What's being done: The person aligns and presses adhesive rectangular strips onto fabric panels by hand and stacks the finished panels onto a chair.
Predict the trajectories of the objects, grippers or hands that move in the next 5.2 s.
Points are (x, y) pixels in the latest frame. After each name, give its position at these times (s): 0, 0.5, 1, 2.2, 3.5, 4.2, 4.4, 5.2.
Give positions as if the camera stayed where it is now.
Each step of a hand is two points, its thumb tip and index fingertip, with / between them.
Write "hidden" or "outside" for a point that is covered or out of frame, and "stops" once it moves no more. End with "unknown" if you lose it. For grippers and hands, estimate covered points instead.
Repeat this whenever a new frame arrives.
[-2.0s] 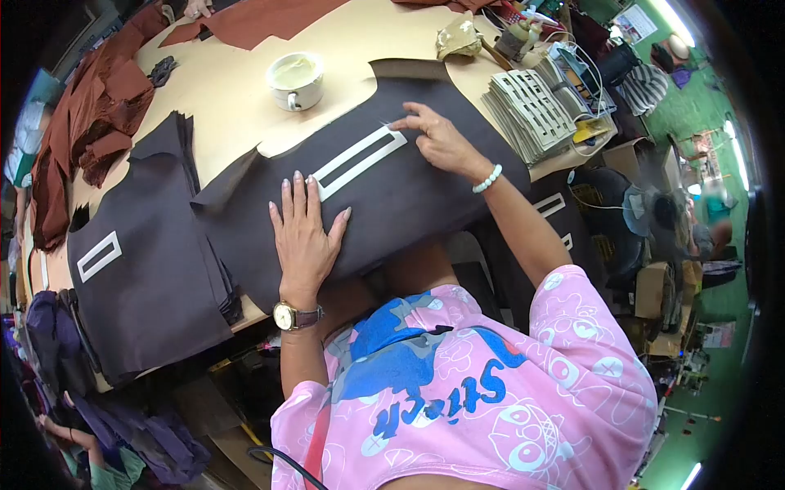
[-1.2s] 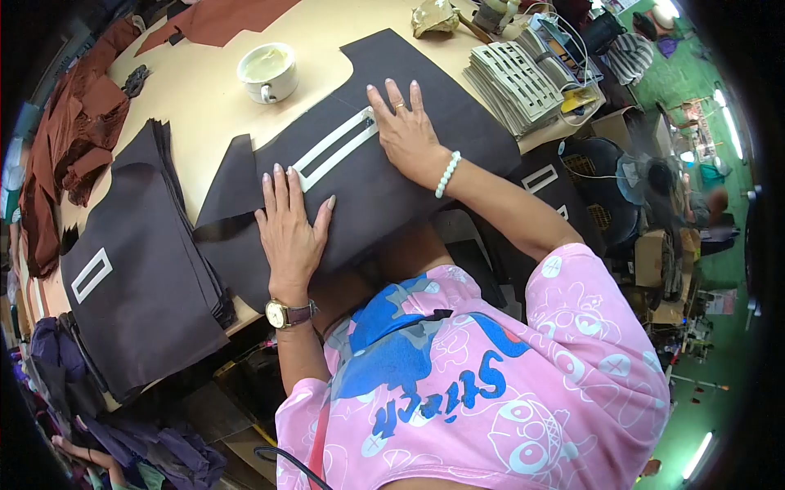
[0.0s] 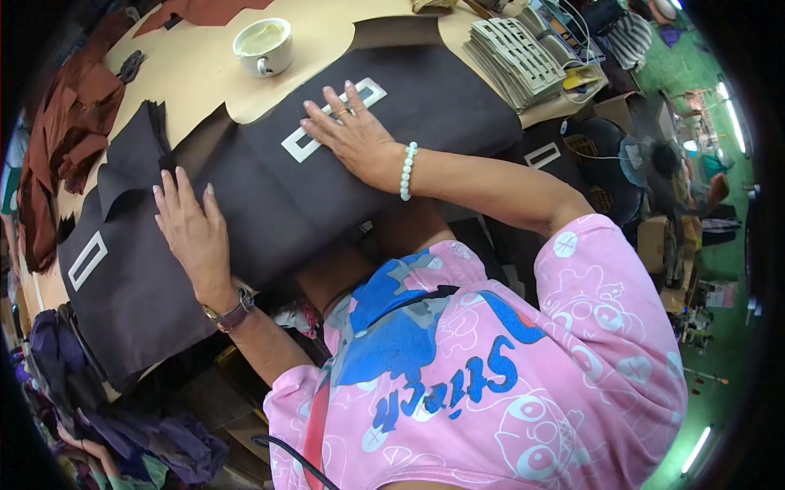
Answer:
dark fabric panel with white rectangular strip: (343, 153) (342, 152) (351, 141) (547, 256) (537, 256) (583, 239) (583, 239) hidden
left hand: (204, 189)/(177, 167) (213, 186)/(173, 180) (200, 179)/(187, 175) (515, 239)/(539, 210) (513, 269)/(516, 232) (352, 186)/(334, 154) (178, 244)/(152, 228) (150, 254)/(137, 247)
right hand: (336, 146)/(304, 120) (328, 161)/(285, 155) (422, 54)/(427, 21) (613, 270)/(624, 266) (593, 197)/(613, 193) (512, 121)/(540, 95) (416, 112)/(424, 71) (124, 168)/(124, 122)

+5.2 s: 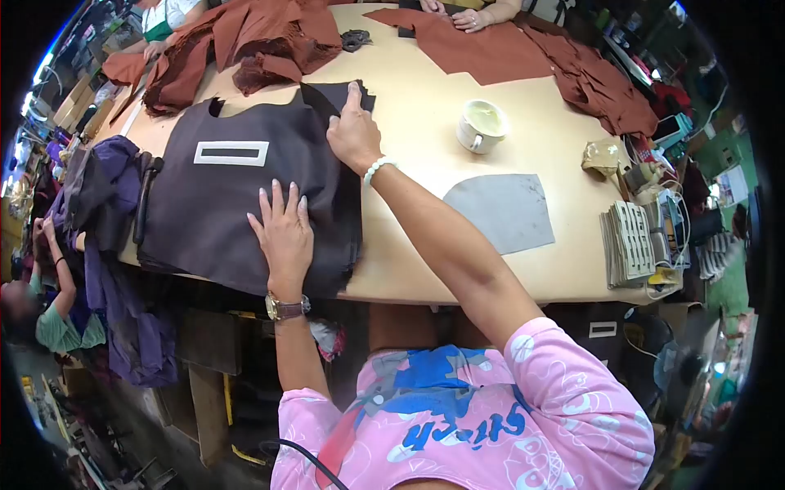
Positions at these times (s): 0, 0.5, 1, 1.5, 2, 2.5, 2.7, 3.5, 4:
dark fabric panel with white rectangular strip: (245, 184) (436, 236) (501, 243) (513, 245) (508, 243) (503, 241) (502, 242) (502, 245) (504, 250)
left hand: (303, 202)/(291, 186) (530, 286)/(524, 247) (461, 235)/(444, 198) (460, 266)/(443, 231) unknown
right hand: (333, 121)/(356, 87) (535, 169)/(552, 138) (589, 198)/(605, 174) (585, 181)/(602, 156) (545, 148)/(553, 119) (489, 130)/(497, 113) (519, 142)/(506, 129) (552, 238)/(537, 212) (543, 238)/(548, 211)

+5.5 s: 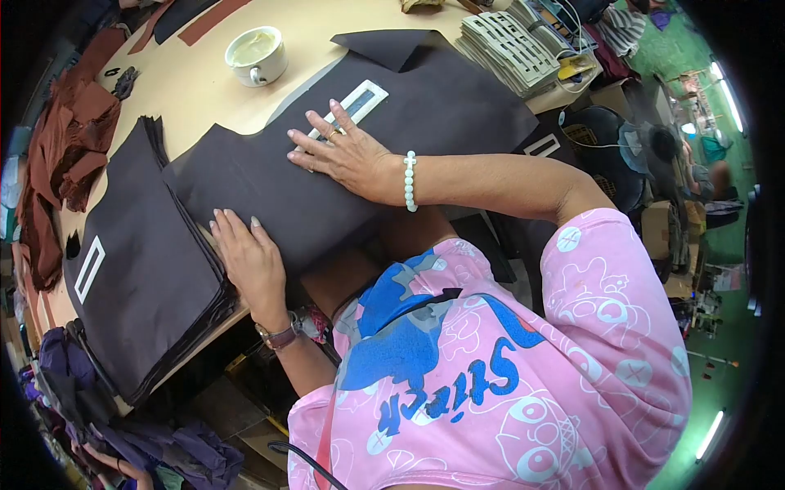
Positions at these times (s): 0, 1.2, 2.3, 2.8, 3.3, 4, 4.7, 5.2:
dark fabric panel with white rectangular strip: (343, 153) (367, 129) (537, 183) (528, 178) (521, 182) (547, 159) stops
dark fabric panel with white rectangular strip: (137, 269) (137, 269) (137, 269) (137, 269) (137, 269) (137, 269) (138, 283) (213, 254)
left hand: (253, 220)/(226, 209) (193, 217)/(170, 186) (502, 202)/(497, 170) (483, 179)/(473, 152) (471, 177)/(451, 156) (196, 222)/(168, 199) (196, 268)/(187, 248) (335, 223)/(317, 195)
right hand: (328, 168)/(292, 154) (492, 22)/outside (594, 135)/(604, 123) (574, 116)/(586, 103) (575, 121)/(598, 123) (441, 68)/(476, 33) (190, 220)/(212, 131) (288, 120)/(275, 75)

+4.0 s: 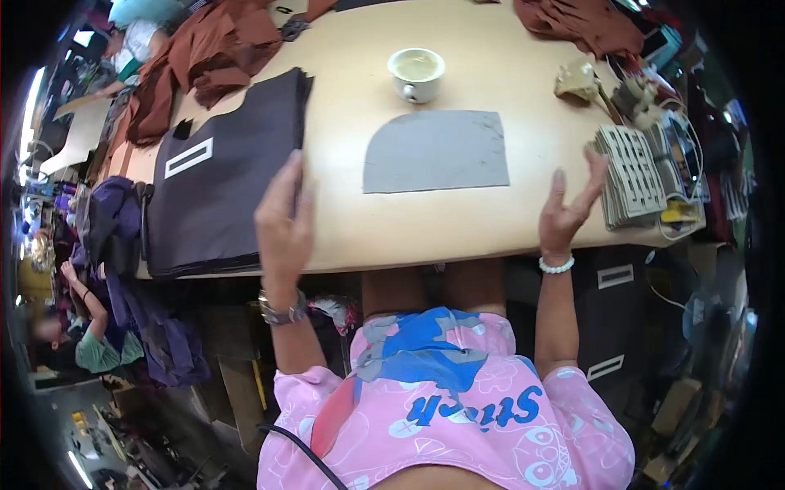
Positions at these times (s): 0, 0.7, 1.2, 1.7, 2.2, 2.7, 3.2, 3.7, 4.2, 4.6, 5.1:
dark fabric panel with white rectangular strip: (221, 184) (232, 196) (306, 214) (427, 198) (447, 189) (444, 187) (448, 192) (448, 192) (450, 198) (449, 197) (445, 193)
left hand: (310, 187)/(297, 156) (287, 218)/(288, 197) (414, 250)/(413, 220) (419, 215)/(405, 180) (419, 200)/(404, 169) stops
right hand: (560, 170)/(601, 152) (305, 180)/(356, 120) (421, 147)/(427, 103) (545, 140)/(557, 101) (545, 96)/(564, 64) (397, 90)/(420, 64) (460, 96)/(437, 86) (502, 170)/(477, 145) (477, 177)/(484, 157) (494, 163)/(489, 128) (489, 168)/(475, 135)

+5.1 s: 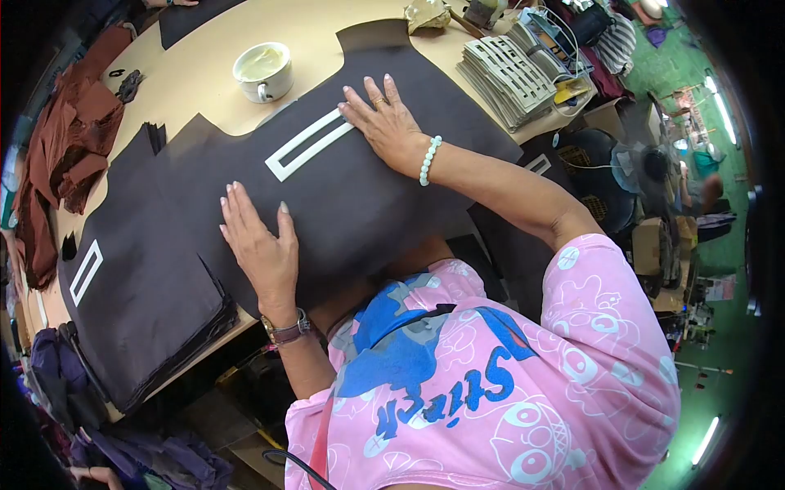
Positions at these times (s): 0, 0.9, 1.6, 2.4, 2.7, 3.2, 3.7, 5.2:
dark fabric panel with white rectangular strip: (337, 174) (338, 177) (336, 178) (345, 173) (347, 170) (346, 168) (451, 177) (544, 222)
left hand: (279, 207)/(235, 182) (259, 220)/(223, 191) (267, 227)/(234, 205) (253, 216)/(223, 195) (214, 208)/(186, 204) (187, 190)/(171, 170) (279, 238)/(269, 182) (505, 248)/(507, 212)
right hand: (370, 128)/(343, 103) (300, 181)/(273, 152) (369, 135)/(348, 107) (307, 187)/(279, 174) (431, 89)/(431, 44) (407, 65)/(435, 28) (550, 115)/(587, 95) (575, 170)/(592, 159)

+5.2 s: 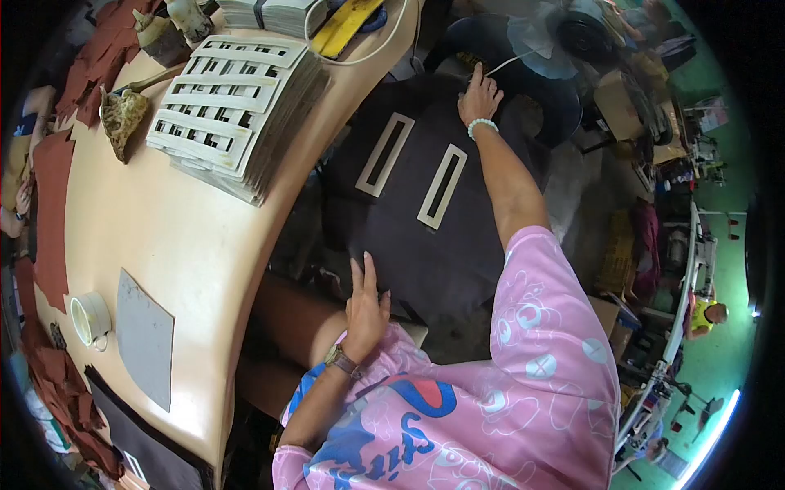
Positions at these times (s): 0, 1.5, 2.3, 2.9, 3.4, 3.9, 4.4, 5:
glue-crusted tool with wooden handle: (124, 118) (124, 118) (124, 118) (124, 118) (127, 106) (106, 153) (110, 162) (112, 164)
left hand: (385, 294)/(362, 253) (376, 312)/(379, 279) (161, 453)/(142, 445) (126, 443)/(108, 434) (100, 150)/(77, 148) (71, 197)/(70, 197) (75, 213)/(76, 207) (75, 214)/(78, 207)
right hand: (465, 92)/(480, 64) (447, 122)/(471, 89) (109, 386)/(107, 406) (91, 390)/(76, 340) (51, 173)/(66, 89) (94, 187)/(64, 134) (107, 232)/(63, 220) (92, 226)/(84, 179)

